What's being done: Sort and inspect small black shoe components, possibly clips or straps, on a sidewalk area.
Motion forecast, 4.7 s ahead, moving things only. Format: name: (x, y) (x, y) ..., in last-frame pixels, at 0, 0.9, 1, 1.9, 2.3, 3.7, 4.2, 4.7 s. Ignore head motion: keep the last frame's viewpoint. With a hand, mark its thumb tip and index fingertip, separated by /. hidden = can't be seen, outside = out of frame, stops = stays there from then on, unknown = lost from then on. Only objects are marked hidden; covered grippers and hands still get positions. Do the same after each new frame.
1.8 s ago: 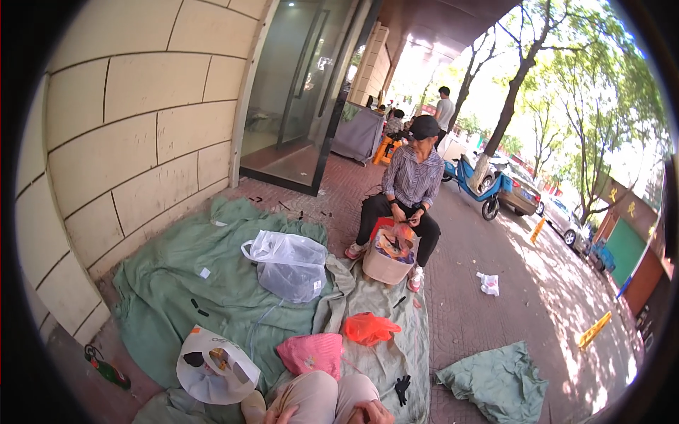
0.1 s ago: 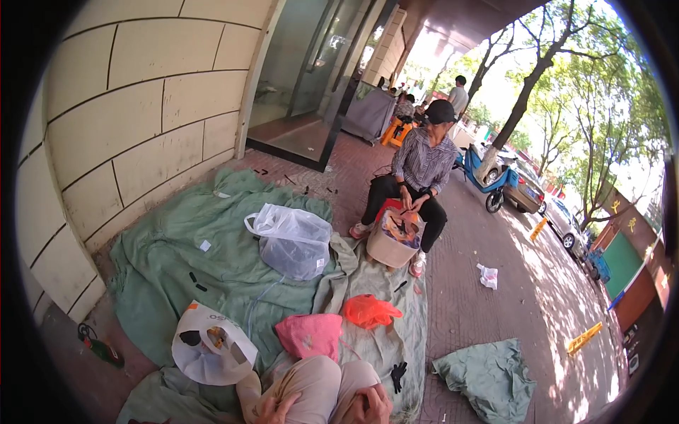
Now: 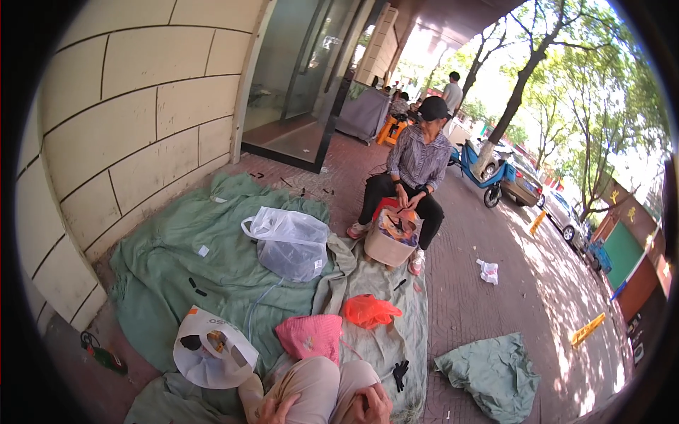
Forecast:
left hand: outside/(290, 396) (292, 422)/(281, 391) (292, 423)/(281, 392) (282, 421)/(272, 391) unknown

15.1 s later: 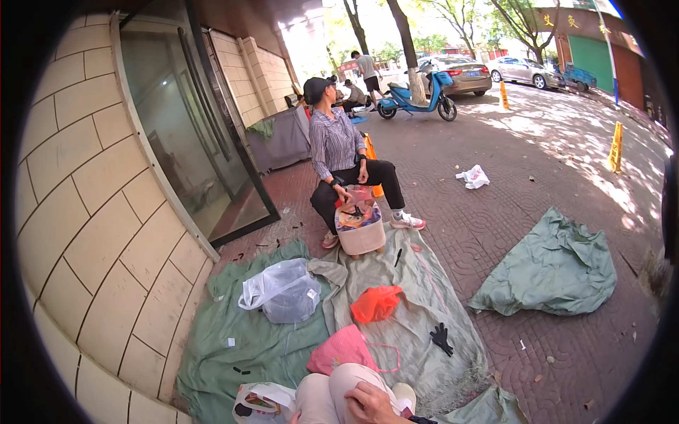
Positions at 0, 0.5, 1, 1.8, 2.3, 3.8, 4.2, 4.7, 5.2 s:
right hand: (351, 401)/(351, 398) (349, 401)/(349, 398) (351, 401)/(349, 397) (350, 404)/(348, 400) (351, 401)/(348, 395) (356, 398)/(352, 395) (356, 403)/(351, 399) (364, 393)/(360, 390) (452, 370)/(450, 367)

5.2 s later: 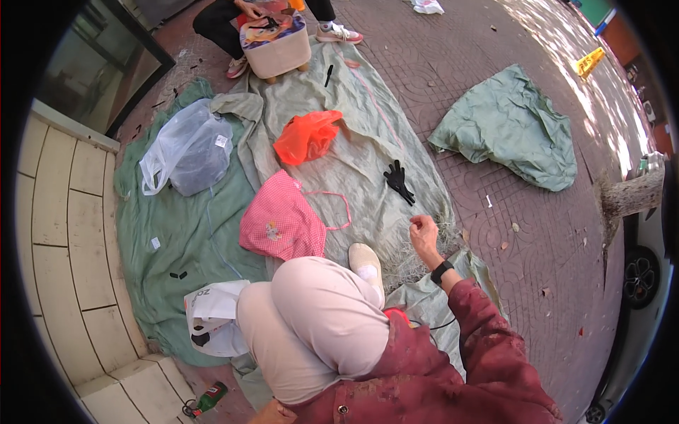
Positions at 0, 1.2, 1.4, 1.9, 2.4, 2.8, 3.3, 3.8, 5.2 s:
bunch of black strap clips: (398, 181) (400, 182) (405, 183) (404, 207) (298, 383) (298, 371) (294, 372) (288, 371) (285, 346)
left hand: (290, 403)/(282, 409) (292, 385)/(283, 391) (293, 385)/(285, 391) (308, 410)/(306, 415) (317, 378)/(321, 355) (310, 361)/(311, 349) (281, 347)/(290, 341) (306, 351)/(312, 345) (304, 338)/(303, 336)
right hand: (415, 225)/(413, 220) (404, 204)/(407, 197) (408, 204)/(411, 200) (401, 226)/(394, 225) (346, 373)/(330, 360) (333, 362)/(318, 353) (335, 361)/(322, 348) (336, 367)/(323, 355) (331, 345)/(320, 308)

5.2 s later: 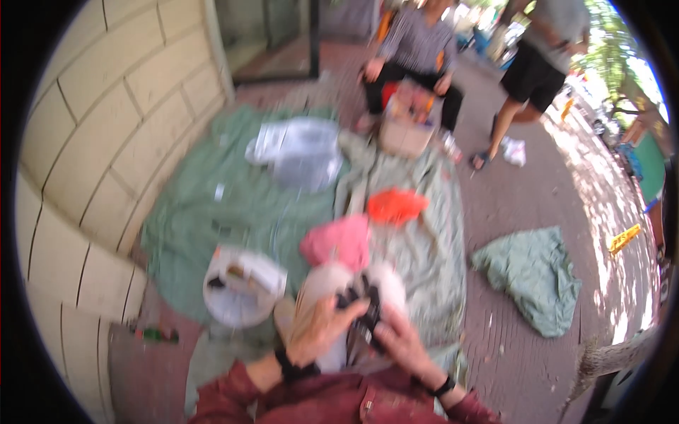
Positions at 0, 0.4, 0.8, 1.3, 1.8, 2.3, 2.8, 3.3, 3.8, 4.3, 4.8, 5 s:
bunch of black strap clips: (363, 304) (368, 302) (361, 299) (359, 295) (361, 301) (355, 299) (354, 306) (381, 288) (344, 290) (366, 331) stops
left hand: (366, 312)/(353, 318) (349, 318)/(367, 297) (350, 308)/(365, 298) (342, 304)/(360, 289) (348, 317)/(366, 299) (352, 303)/(355, 297) (359, 304)/(352, 306) (375, 313)/(379, 304) (359, 304)/(365, 316) (374, 346)/(372, 355) (376, 356)/(377, 347) (374, 351)/(374, 346)
right hand: (377, 329)/(378, 304) (378, 321)/(376, 301) (373, 323)/(366, 313) (385, 316)/(380, 312) (378, 312)/(371, 315) (369, 322)/(357, 317) (360, 330)/(355, 333) (384, 308)/(369, 312) (378, 325)/(366, 323) (382, 320)/(372, 301) (367, 329)/(358, 325) (368, 324)/(359, 320)

